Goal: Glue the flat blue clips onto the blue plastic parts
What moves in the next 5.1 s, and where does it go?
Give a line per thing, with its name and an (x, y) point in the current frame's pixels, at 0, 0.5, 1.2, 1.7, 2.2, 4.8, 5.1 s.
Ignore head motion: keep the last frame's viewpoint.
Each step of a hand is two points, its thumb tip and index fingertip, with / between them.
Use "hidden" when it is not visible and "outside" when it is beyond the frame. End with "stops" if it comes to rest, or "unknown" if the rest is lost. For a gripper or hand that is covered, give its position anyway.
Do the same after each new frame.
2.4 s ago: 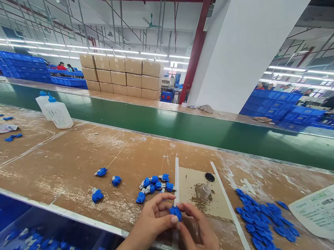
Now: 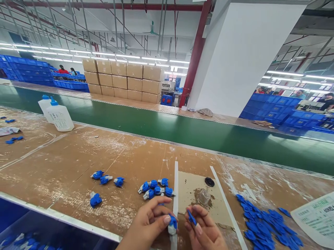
blue plastic part with white tip: (172, 224) (173, 224) (136, 198) (115, 185) stops
blue plastic part with white tip: (144, 187) (144, 187) (144, 187) (145, 190) (146, 194) (136, 185) (133, 182)
flat blue clip: (198, 214) (176, 223) hidden hidden hidden hidden hidden
left hand: (171, 216)/(171, 203) (174, 218)/(174, 206) (129, 183)/(135, 177) (143, 193)/(147, 186) (143, 196)/(149, 186) (142, 187)/(138, 183) (135, 183)/(138, 177)

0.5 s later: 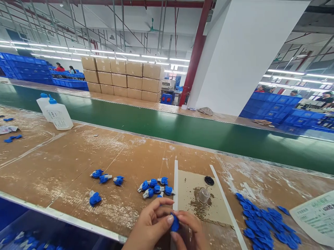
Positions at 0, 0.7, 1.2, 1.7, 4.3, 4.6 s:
blue plastic part with white tip: (173, 223) (135, 198) (114, 184) stops
blue plastic part with white tip: (144, 186) (144, 186) (145, 189) (146, 193) (136, 184) (132, 181)
left hand: (173, 217)/(174, 205) (128, 182)/(134, 175) (143, 192)/(147, 185) (142, 195)/(148, 184) (141, 186)/(138, 182) (134, 182)/(137, 176)

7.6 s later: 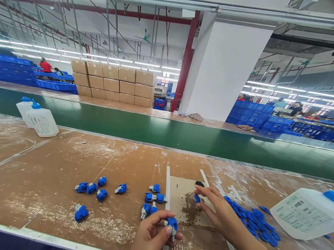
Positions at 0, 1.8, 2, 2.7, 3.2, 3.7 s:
blue plastic part with white tip: (171, 226) (107, 191) stops
blue plastic part with white tip: (155, 188) (155, 188) (155, 188) (157, 178) (167, 215) (170, 220)
flat blue clip: hidden hidden hidden hidden (199, 198) (188, 219)
left hand: (174, 228)/(175, 218) (130, 189)/(132, 180) (146, 193)/(151, 186) (156, 180)/(161, 176) (166, 219)/(167, 211) (169, 224)/(169, 206)

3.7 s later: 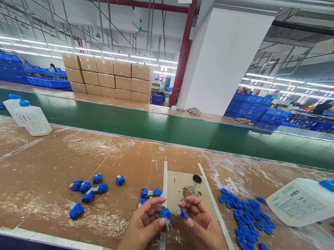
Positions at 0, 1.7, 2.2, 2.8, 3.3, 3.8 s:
blue plastic part with white tip: (165, 215) (120, 199) stops
blue plastic part with white tip: (146, 193) (147, 194) (149, 192) (151, 190) (153, 186) (169, 224)
flat blue clip: hidden hidden hidden (210, 213) (193, 199) (183, 218)
left hand: (165, 220)/(165, 201) (148, 193)/(154, 193) (146, 195)/(155, 191) (147, 194)/(155, 189) (151, 192)/(158, 182) (167, 211)/(171, 206)

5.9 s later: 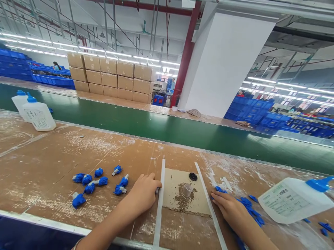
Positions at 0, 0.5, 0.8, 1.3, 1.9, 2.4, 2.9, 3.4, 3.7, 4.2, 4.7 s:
blue plastic part with white tip: (157, 189) (161, 192) (164, 194) (166, 206) (159, 202) (134, 174) (130, 181) stops
blue plastic part with white tip: (147, 201) (147, 201) (147, 201) (147, 201) (147, 201) (147, 201) (149, 203) (150, 203) (154, 203) (160, 201) (173, 209)
flat blue clip: (204, 191) (195, 189) (189, 190) (176, 204) (161, 201) hidden hidden hidden hidden hidden hidden
flat blue clip: hidden hidden hidden hidden hidden hidden (218, 222) (214, 215) (214, 212) (190, 188) (183, 205)
left hand: (152, 187)/(160, 191) (155, 186)/(160, 188) (165, 198)/(163, 191) (168, 211)/(164, 194) (167, 209)/(163, 197) (136, 179)/(141, 176) (150, 208)/(154, 204) (146, 206)/(152, 204) (152, 208)/(156, 205) (161, 206)/(165, 198) (173, 201)/(179, 208)
right hand: (215, 200)/(208, 197) (199, 192)/(195, 179) (191, 193)/(188, 180) (180, 210)/(179, 190) (166, 216)/(164, 199) (227, 220)/(220, 218) (219, 215)/(216, 215) (226, 228)/(211, 222) (216, 216)/(209, 202) (193, 193)/(186, 180) (187, 210)/(189, 190)

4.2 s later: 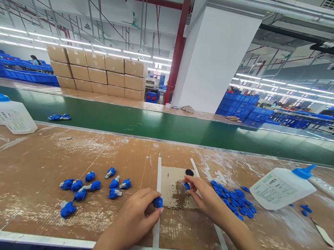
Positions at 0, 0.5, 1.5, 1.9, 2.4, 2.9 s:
blue plastic part with white tip: (158, 203) (172, 210) (127, 177) (138, 189) stops
blue plastic part with white tip: (132, 207) (132, 207) (132, 207) (132, 207) (139, 206) (159, 201)
flat blue clip: (187, 185) (182, 205) hidden hidden hidden hidden
flat blue clip: hidden hidden hidden hidden (222, 209) (188, 186)
left hand: (159, 208)/(163, 199) (172, 201)/(177, 207) (126, 179)/(128, 170) (128, 196)/(137, 191) (134, 216)/(143, 205) (157, 217)/(162, 198)
right hand: (191, 190)/(184, 178) (187, 209)/(186, 189) (235, 218)/(227, 213) (232, 217)/(222, 213) (224, 212)/(217, 202) (192, 189)/(183, 174)

